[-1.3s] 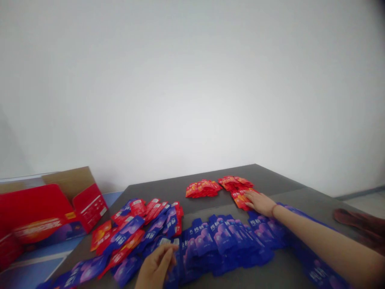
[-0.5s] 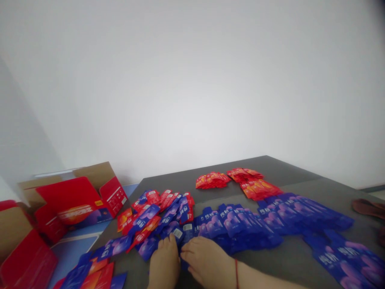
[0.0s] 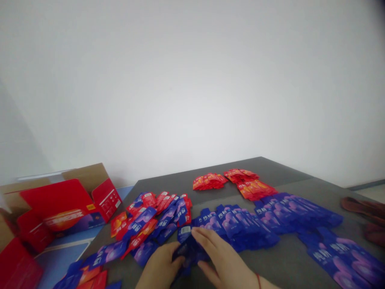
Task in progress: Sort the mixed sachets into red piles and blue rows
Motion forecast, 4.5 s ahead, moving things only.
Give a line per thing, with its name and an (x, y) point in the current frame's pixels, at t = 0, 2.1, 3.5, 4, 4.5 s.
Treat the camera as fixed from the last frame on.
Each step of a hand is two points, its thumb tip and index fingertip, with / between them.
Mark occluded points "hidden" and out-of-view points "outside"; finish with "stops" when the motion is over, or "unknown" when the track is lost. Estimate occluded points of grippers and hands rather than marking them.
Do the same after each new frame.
blue sachet: (186, 255) (336, 261) (332, 265) stops
blue sachet: (185, 234) (185, 234) (186, 245) (171, 241) (206, 280)
right hand: (204, 266)/(191, 235) outside/(326, 261) unknown

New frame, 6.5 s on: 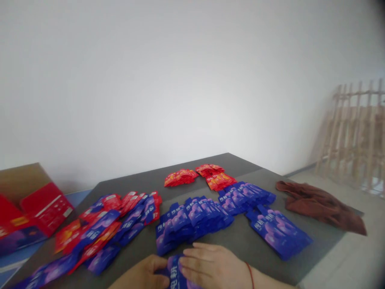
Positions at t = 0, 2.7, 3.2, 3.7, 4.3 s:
red sachet: outside outside outside (75, 288) (124, 264)

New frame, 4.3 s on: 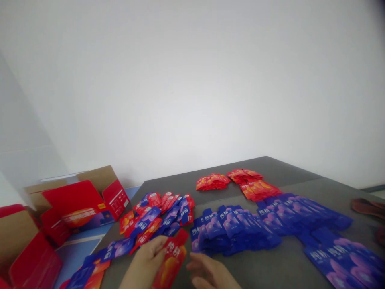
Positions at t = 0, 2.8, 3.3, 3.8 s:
red sachet: (171, 260) (257, 190) (249, 191) (249, 192)
right hand: outside/(184, 260) (261, 188)/(256, 183) (247, 187)/(243, 185) (205, 234)/(194, 226)

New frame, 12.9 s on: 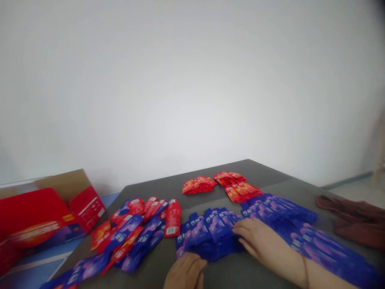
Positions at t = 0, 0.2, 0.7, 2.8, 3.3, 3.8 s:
red sachet: (173, 219) (173, 219) (173, 219) (173, 219) (174, 212) (181, 226)
right hand: (241, 240)/(232, 240) (199, 264)/(189, 262) (174, 280)/(165, 277) unknown

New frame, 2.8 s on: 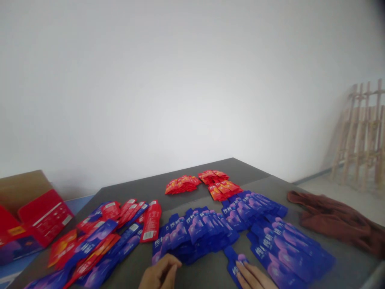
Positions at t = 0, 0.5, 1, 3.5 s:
red sachet: (152, 222) (154, 215) (158, 232) (215, 195)

